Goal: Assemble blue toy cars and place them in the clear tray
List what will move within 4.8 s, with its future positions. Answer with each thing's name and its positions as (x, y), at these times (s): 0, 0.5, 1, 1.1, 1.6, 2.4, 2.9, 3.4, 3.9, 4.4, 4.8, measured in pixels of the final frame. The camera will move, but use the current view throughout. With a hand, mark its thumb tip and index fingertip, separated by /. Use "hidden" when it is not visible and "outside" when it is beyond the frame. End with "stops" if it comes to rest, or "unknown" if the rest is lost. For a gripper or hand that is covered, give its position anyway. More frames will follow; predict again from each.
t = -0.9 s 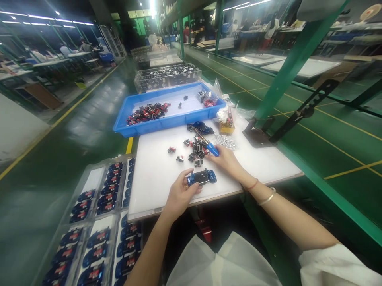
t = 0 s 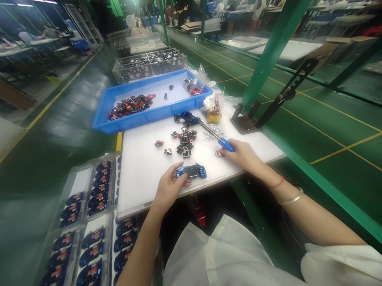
blue-handled soldering iron: (222, 141) (224, 144) (221, 158) (221, 160) (223, 162) (223, 164) (222, 163) (218, 155) (213, 155) (221, 147) (222, 149)
blue toy car body: (191, 172) (196, 168) (207, 164) (207, 165) (208, 167) (209, 167) (207, 168) (205, 166) (205, 171) (195, 159) (201, 160)
small red and black car part: (219, 153) (221, 154) (212, 163) (212, 164) (213, 166) (213, 166) (211, 166) (209, 165) (206, 169) hidden hidden
left hand: (188, 172)/(183, 163) (194, 170)/(190, 159) (207, 170)/(203, 156) (207, 171)/(203, 157) (211, 176)/(206, 159) (213, 179)/(207, 161) (213, 178)/(207, 161) (199, 165)/(201, 157) (206, 174)/(205, 165) (201, 160)/(197, 157) (205, 159)/(203, 159)
right hand: (220, 151)/(226, 153) (219, 154)/(222, 155) (212, 165)/(214, 163) (212, 165)/(214, 164) (215, 166)/(218, 167) (216, 167)/(218, 169) (216, 165)/(217, 168) (209, 166)/(211, 164) (205, 171)/(206, 170) (212, 158)/(209, 157) (212, 157)/(212, 157)

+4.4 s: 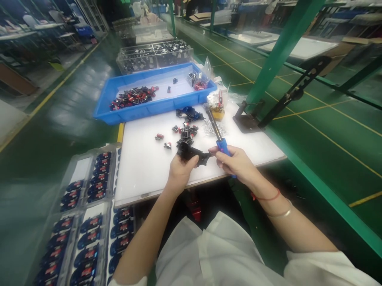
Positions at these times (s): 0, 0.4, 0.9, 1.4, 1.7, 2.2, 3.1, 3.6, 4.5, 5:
blue-handled soldering iron: (221, 144) (222, 146) (220, 142) (232, 150) (238, 171) (235, 175) (236, 175) (237, 173) (249, 162) (227, 140)
blue toy car body: (194, 154) (200, 156) (203, 158) (199, 151) (198, 152) (199, 152) (198, 152) (198, 152) (199, 152) (209, 161)
left hand: (200, 156)/(196, 152) (204, 155)/(202, 155) (206, 160)/(203, 153) (199, 153)/(197, 146) (199, 154)/(196, 146) (198, 155)/(196, 146) (198, 154)/(196, 146) (198, 154)/(195, 146) (198, 154)/(196, 146) (206, 165)/(207, 150)
right hand: (211, 153)/(208, 153) (211, 153)/(212, 153) (212, 153)/(213, 154) (228, 158)/(230, 160) (240, 177)/(236, 175) (239, 179)/(233, 175) (240, 179)/(235, 180) (239, 176)/(234, 178) (249, 165)/(251, 176) (218, 143)/(223, 151)

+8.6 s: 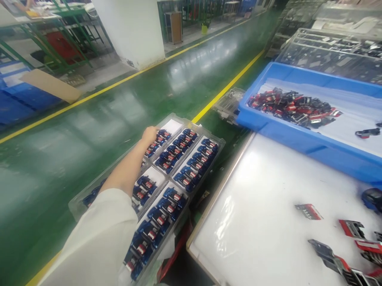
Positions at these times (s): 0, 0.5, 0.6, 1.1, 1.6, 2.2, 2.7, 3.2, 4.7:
bunch of dark blue car bodies: outside outside outside outside outside outside outside (346, 175) (292, 181)
left hand: (161, 133)/(160, 132) (161, 126)/(165, 124) (166, 121)/(170, 119) (306, 182)/(319, 183) outside outside outside (347, 180)/(352, 178) (325, 209)/(342, 190)

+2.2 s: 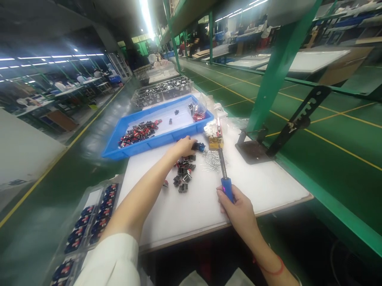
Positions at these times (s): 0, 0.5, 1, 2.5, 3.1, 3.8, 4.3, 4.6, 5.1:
blue-handled soldering iron: (226, 183) (227, 184) (227, 184) (227, 185) (222, 185) (229, 184) (225, 185) (228, 184) (275, 178)
blue toy car body: hidden hidden hidden (157, 168) (147, 162) (161, 176) (159, 194) (165, 193) (172, 192)
bunch of dark blue car bodies: (196, 147) (197, 144) (163, 151) (152, 170) stops
left hand: (193, 153)/(196, 143) (185, 146)/(193, 144) (151, 158)/(161, 152) (156, 173)/(155, 161) (142, 168)/(140, 160) (155, 184)/(153, 174) (155, 203)/(152, 190) (160, 201)/(156, 188) (169, 194)/(165, 184)
right hand: (218, 190)/(217, 192) (217, 191)/(217, 193) (216, 192)/(218, 192) (215, 199)/(224, 196) (209, 192)/(218, 193) (217, 197)/(225, 196) (213, 196)/(222, 196) (215, 193)/(223, 193) (274, 186)/(277, 183)

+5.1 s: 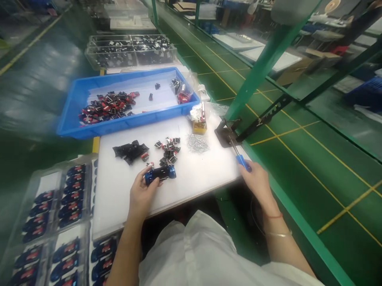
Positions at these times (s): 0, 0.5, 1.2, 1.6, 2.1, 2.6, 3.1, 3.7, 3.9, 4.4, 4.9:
blue-handled soldering iron: (240, 159) (233, 149) stops
blue toy car body: (160, 174) (170, 174) (171, 175) (171, 176) (175, 171) (179, 181) (178, 180) (173, 176) stops
thin metal pin: hidden hidden hidden (202, 157) (179, 175) (178, 177) (178, 179) (174, 183) stops
left hand: (158, 176)/(151, 167) (170, 177)/(163, 166) (170, 179)/(165, 168) (168, 180)/(167, 170) (178, 176)/(181, 175) (179, 182)/(181, 186) (171, 182)/(178, 173) (175, 181)/(170, 167) (173, 183)/(168, 166) (171, 187)/(166, 168) (172, 188)/(166, 170)
right hand: (239, 165)/(239, 162) (216, 155)/(214, 157) (209, 158)/(209, 160) (204, 160)/(202, 158) (180, 178)/(182, 175) (183, 177)/(176, 180) (187, 177)/(182, 178) (184, 182)/(176, 184) (183, 184)/(175, 186) (185, 186)/(173, 186) (185, 186)/(171, 187)

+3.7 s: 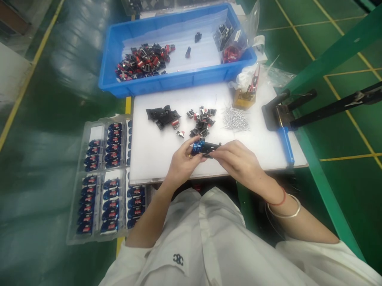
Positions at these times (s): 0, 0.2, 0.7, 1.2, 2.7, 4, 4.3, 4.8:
blue toy car body: (206, 148) (206, 148) (208, 149) (208, 149) (203, 149) (199, 147) (205, 154) (211, 160)
left hand: (206, 154)/(201, 137) (203, 155)/(199, 137) (202, 158)/(200, 138) (202, 160)/(199, 139) (199, 158)/(196, 141) (201, 151)/(192, 141) (200, 155)/(197, 146) (210, 163)/(215, 161)
right hand: (219, 157)/(209, 157) (216, 158)/(208, 158) (219, 161)/(207, 157) (218, 161)/(206, 159) (213, 159)/(205, 158) (209, 157)/(204, 154) (215, 155)/(211, 158) (218, 160)/(217, 161)

